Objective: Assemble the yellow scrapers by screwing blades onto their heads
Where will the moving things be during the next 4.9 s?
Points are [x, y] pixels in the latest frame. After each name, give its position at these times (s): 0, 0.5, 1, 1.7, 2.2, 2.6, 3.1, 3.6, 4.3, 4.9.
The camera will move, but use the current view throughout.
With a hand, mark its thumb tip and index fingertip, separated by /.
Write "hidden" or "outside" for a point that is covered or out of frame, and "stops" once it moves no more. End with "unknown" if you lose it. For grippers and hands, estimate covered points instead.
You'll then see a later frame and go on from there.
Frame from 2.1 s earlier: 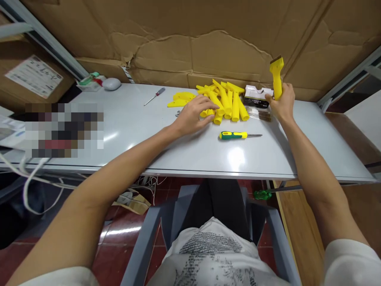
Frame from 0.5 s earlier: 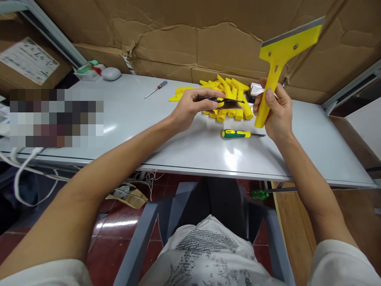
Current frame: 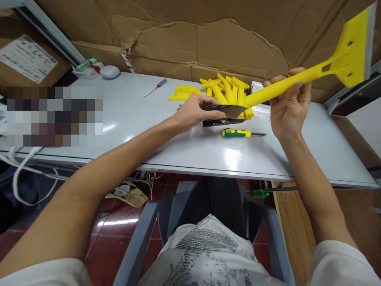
assembled yellow scraper: [318, 71] [298, 87] [282, 90] [271, 92] [255, 98] [241, 76] [227, 98] [217, 107] [313, 87] [288, 112]
black and white packaging card: [224, 114] [224, 117] [229, 118] [229, 116] [230, 107] [229, 95] [224, 89] [204, 73] [322, 61] [286, 98]
left hand: [226, 118]/[223, 113] [229, 118]/[222, 118] [223, 141]/[233, 120] [234, 134]/[233, 118] [233, 112]/[225, 107] [229, 104]/[223, 100] [228, 104]/[221, 94] [207, 75]/[197, 76] [211, 90]/[212, 87] [217, 99]/[218, 97]
right hand: [292, 85]/[283, 77] [268, 105]/[262, 93] [257, 109]/[252, 103] [253, 113]/[244, 100] [260, 97]/[235, 93] [227, 131]/[229, 108] [226, 139]/[231, 102] [227, 141]/[229, 111] [272, 82]/[267, 73] [284, 102]/[289, 101]

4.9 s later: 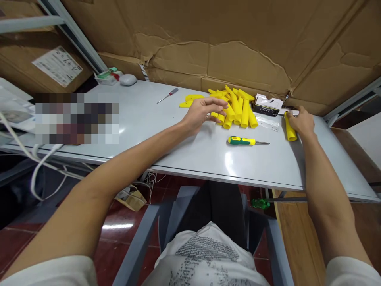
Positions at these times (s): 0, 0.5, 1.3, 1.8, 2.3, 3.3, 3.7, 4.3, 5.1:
yellow scraper handle: hidden hidden hidden [226, 109] [227, 104] [217, 94] [207, 142] [199, 155] [208, 146]
green and yellow screwdriver: [246, 141] [246, 141] [246, 141] [246, 141] [246, 141] [246, 141] [246, 141] [255, 141] hidden
left hand: [225, 109]/[226, 107] [225, 111]/[226, 108] [204, 106]/[210, 100] [194, 105]/[198, 103] [197, 110]/[200, 109] [204, 75]/[191, 85] [223, 119]/[212, 117] [220, 135]/[217, 133] [219, 147]/[227, 125]

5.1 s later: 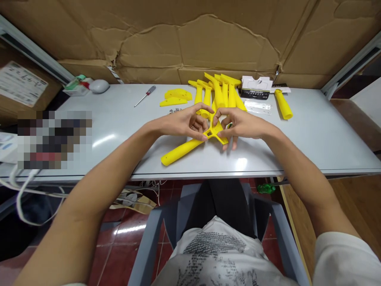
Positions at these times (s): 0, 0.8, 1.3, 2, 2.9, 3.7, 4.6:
yellow scraper handle: [193, 144] [193, 143] [193, 142] [191, 142] [193, 143] [197, 125] [202, 120]
metal scraper blade: hidden [257, 110] [248, 94] [222, 106] [229, 112] [224, 119] [223, 114]
left hand: [206, 143]/[212, 117] [210, 145]/[211, 141] [211, 143]/[212, 140] [214, 121]/[203, 116] [212, 152]/[217, 124] [211, 128]/[217, 108] [211, 123]/[221, 112]
right hand: [217, 140]/[214, 126] [253, 112]/[250, 108] [236, 90]/[252, 90] [211, 110]/[236, 102] [213, 112]/[233, 113] [212, 118]/[223, 117] [207, 110]/[218, 108]

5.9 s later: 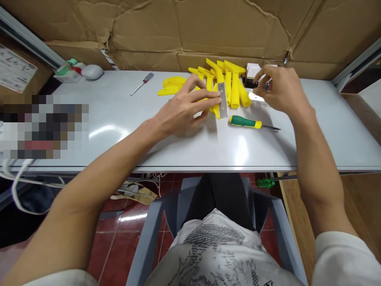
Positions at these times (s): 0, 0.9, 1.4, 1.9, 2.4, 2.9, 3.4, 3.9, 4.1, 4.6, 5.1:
yellow scraper handle: [201, 110] [186, 125] [189, 129] [187, 134] [187, 134] [187, 134] [187, 134] [188, 134] [191, 130] [190, 120] [187, 114]
green and yellow screwdriver: [251, 123] [251, 123] [258, 118] stops
metal scraper blade: [222, 100] [216, 128] [218, 128] [215, 127] [215, 127] [215, 127] [215, 127] [219, 120] [220, 118] [223, 113] [219, 106]
yellow blade cover plate: hidden hidden hidden [173, 91] [170, 86] [194, 82] [215, 103] [220, 126] [218, 128] [216, 118] [210, 109]
left hand: [206, 110]/[223, 104] [204, 128]/[216, 135] [209, 130]/[215, 136] [190, 86]/[185, 85] [180, 94]/[169, 85] [208, 103]/[195, 92] [224, 116]/[212, 112] [206, 135]/[215, 112] [206, 133]/[214, 114] [207, 126]/[212, 107] [221, 112]/[208, 96]
right hand: [247, 92]/[249, 85] [245, 113]/[246, 110] [250, 118]/[249, 109] [250, 75]/[257, 86] [235, 89]/[250, 99] [208, 97]/[218, 93] [205, 106]/[223, 103] [213, 129]/[221, 114] [210, 130]/[219, 118] [207, 117]/[220, 98] [209, 109]/[219, 102]

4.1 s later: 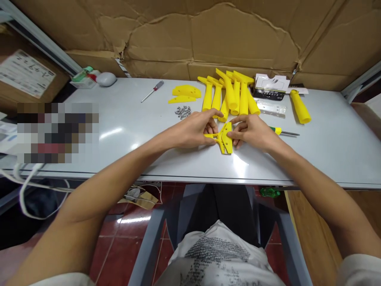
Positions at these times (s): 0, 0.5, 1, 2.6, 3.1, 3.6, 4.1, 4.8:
yellow scraper handle: [199, 138] [200, 129] [198, 123] [198, 122] [197, 118] [158, 91] [156, 83] [158, 82]
metal scraper blade: [232, 128] [234, 123] [230, 116] [231, 119] [228, 113] [172, 59] stops
yellow blade cover plate: [227, 137] [227, 128] [222, 119] [224, 119] [220, 114] [167, 63] stops
few small screws: hidden hidden hidden hidden hidden hidden [189, 111] [191, 101]
left hand: [215, 141]/[223, 123] [216, 135]/[222, 117] [232, 122]/[219, 105] [232, 122]/[224, 109] [237, 121]/[222, 121] [177, 62]/[171, 75] [180, 67]/[173, 76] [178, 63]/[171, 76]
right hand: [219, 138]/[228, 126] [217, 127]/[230, 107] [220, 119]/[230, 112] [217, 124]/[227, 126] [223, 114]/[230, 123] [196, 114]/[195, 123] [192, 104]/[189, 114] [185, 97]/[192, 100]

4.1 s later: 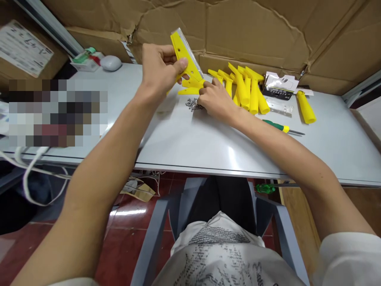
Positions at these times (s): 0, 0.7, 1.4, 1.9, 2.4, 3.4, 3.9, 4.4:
yellow scraper handle: [171, 73] [172, 72] [174, 74] [171, 69] [169, 70] [170, 71] [179, 78] [195, 89]
metal scraper blade: [190, 52] [189, 52] [191, 56] [187, 51] [184, 51] [186, 54] [198, 63] [217, 79]
yellow blade cover plate: [185, 57] [183, 56] [185, 60] [181, 55] [178, 55] [181, 57] [192, 66] [211, 82]
few small screws: [198, 104] [205, 95] [207, 86] [201, 98] [218, 97] [198, 110] [228, 128] [236, 139]
left hand: [199, 58]/[186, 68] [196, 55]/[184, 68] [197, 59]/[185, 69] [186, 62]/[182, 66] [188, 58]/[182, 62] [194, 60]/[184, 66] [206, 69]/[195, 73] [218, 89]/[217, 87]
right hand: [201, 97]/[197, 108] [199, 90]/[205, 93] [204, 82]/[208, 91] [206, 99]/[201, 99] [216, 74]/[216, 84] [202, 111]/[199, 117] [222, 115]/[225, 122] [236, 125]/[233, 119]

